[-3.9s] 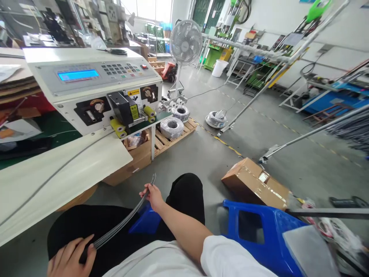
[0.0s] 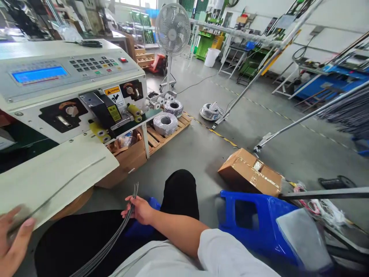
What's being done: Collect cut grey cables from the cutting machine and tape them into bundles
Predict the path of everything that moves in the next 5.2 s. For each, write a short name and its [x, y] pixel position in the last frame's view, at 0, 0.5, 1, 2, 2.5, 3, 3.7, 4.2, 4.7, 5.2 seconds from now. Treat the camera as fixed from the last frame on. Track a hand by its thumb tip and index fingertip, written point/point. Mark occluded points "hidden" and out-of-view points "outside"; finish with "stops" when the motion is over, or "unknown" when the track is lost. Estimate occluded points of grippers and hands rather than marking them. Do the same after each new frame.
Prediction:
bundle of grey cables: [111, 243] [111, 244] [115, 241] [99, 259] [118, 233] [101, 249] [108, 244] [118, 234] [110, 238] [106, 245]
cut grey cable: hidden hidden [33, 186] [33, 186] [30, 204] [27, 228] hidden hidden hidden hidden
cut grey cable: hidden hidden hidden hidden hidden hidden [65, 156] [65, 156] [65, 156] [16, 213]
right hand: [131, 197]/[127, 200] [130, 200]/[125, 204] [131, 199]/[126, 202] [127, 204]/[123, 210] [127, 202]/[125, 209] [126, 204]/[124, 206] [127, 205]/[123, 207] [129, 202]/[127, 207] [129, 202]/[127, 205] [126, 204]/[125, 206]

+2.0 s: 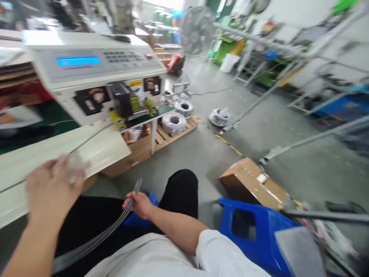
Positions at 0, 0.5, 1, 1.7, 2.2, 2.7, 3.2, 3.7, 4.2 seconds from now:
bundle of grey cables: [107, 233] [124, 215] [109, 225] [115, 223] [124, 216] [117, 218] [113, 223] [110, 226] [113, 222]
cut grey cable: [61, 159] [59, 173] [57, 192] hidden hidden hidden hidden hidden hidden
cut grey cable: hidden hidden hidden [89, 137] [89, 137] [89, 137] [47, 179] [60, 181] [84, 232]

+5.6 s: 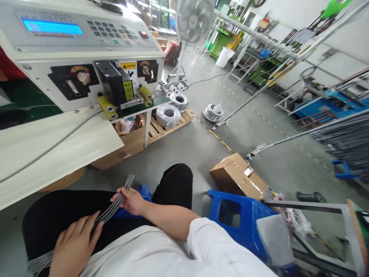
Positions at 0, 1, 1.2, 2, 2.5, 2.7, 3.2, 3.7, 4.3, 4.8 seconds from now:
bundle of grey cables: [104, 218] [97, 224] [97, 224] [97, 221] [98, 221] [96, 221] [97, 219] [96, 220] [97, 219] [96, 217]
cut grey cable: [49, 150] [28, 178] [32, 176] [31, 268] [21, 264] outside hidden hidden hidden hidden
cut grey cable: hidden hidden hidden [13, 174] [13, 174] [13, 174] [13, 174] [13, 174] outside [26, 231]
left hand: [99, 229]/[100, 214] [67, 157]/[46, 139] [67, 163]/[47, 146] [93, 235]/[95, 228] [79, 239]/[80, 226] [50, 253]/[50, 242] [117, 182]/[124, 173] [139, 179]/[133, 184] [52, 164]/[35, 147] [72, 213]/[79, 198]

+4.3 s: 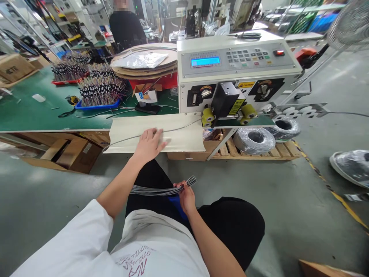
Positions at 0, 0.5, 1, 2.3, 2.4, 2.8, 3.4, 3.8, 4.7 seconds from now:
bundle of grey cables: [161, 192] [161, 190] [164, 192] [165, 190] [167, 193] [169, 194] [162, 195] [169, 193] [161, 191]
cut grey cable: [153, 133] [143, 171] [130, 185] hidden hidden hidden hidden hidden hidden
cut grey cable: hidden hidden [170, 135] [170, 135] [170, 135] [170, 135] [151, 150] [148, 184] hidden
left hand: [165, 143]/[162, 130] [157, 177]/[163, 171] [161, 192]/[158, 195] [161, 198]/[162, 189] [165, 195]/[162, 193] [166, 197]/[163, 193] [163, 152]/[161, 147] [174, 191]/[171, 194] [140, 188]/[141, 181]
right hand: [185, 183]/[182, 184] [184, 183]/[181, 182] [182, 184]/[181, 183] [197, 180]/[196, 181] [201, 179]/[199, 180] [200, 182]/[197, 182] [192, 182]/[190, 181] [190, 182]/[188, 179] [195, 181]/[194, 182]

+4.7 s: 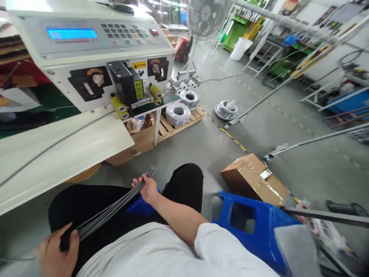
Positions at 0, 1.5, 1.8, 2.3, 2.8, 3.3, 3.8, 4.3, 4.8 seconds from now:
bundle of grey cables: [110, 212] [110, 213] [118, 205] [119, 207] [107, 215] [112, 211] [116, 210] [113, 212] [116, 207]
cut grey cable: [52, 146] [66, 176] [80, 214] [82, 221] hidden hidden hidden hidden hidden
cut grey cable: hidden hidden hidden [55, 162] [55, 162] [55, 162] [43, 179] [41, 172] [82, 208]
left hand: [73, 234]/[72, 225] [78, 176]/[79, 167] [114, 200]/[117, 192] [123, 201]/[124, 195] [73, 231]/[71, 226] [80, 226]/[80, 222] [88, 164]/[70, 147] [85, 172]/[56, 152] [93, 205]/[96, 197]
right hand: [143, 175]/[143, 176] [138, 176]/[137, 176] [139, 177]/[137, 175] [138, 179]/[135, 177] [140, 177]/[140, 177] [142, 176]/[141, 177] [140, 179]/[140, 178] [138, 179]/[138, 179] [137, 179]/[135, 177]

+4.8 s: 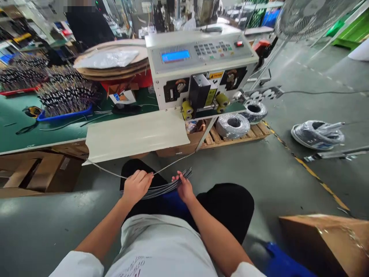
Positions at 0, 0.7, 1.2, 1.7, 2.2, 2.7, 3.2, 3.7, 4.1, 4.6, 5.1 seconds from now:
bundle of grey cables: [160, 190] [161, 190] [152, 194] [156, 193] [154, 192] [158, 191] [159, 190] [161, 190] [156, 192] stops
cut grey cable: [141, 178] [130, 189] hidden hidden hidden hidden hidden hidden hidden hidden hidden
cut grey cable: hidden [143, 142] [143, 142] [143, 142] [143, 142] [134, 147] [144, 174] [136, 187] hidden hidden hidden
left hand: [150, 179]/[152, 174] [157, 194]/[159, 191] [134, 196]/[136, 188] unknown

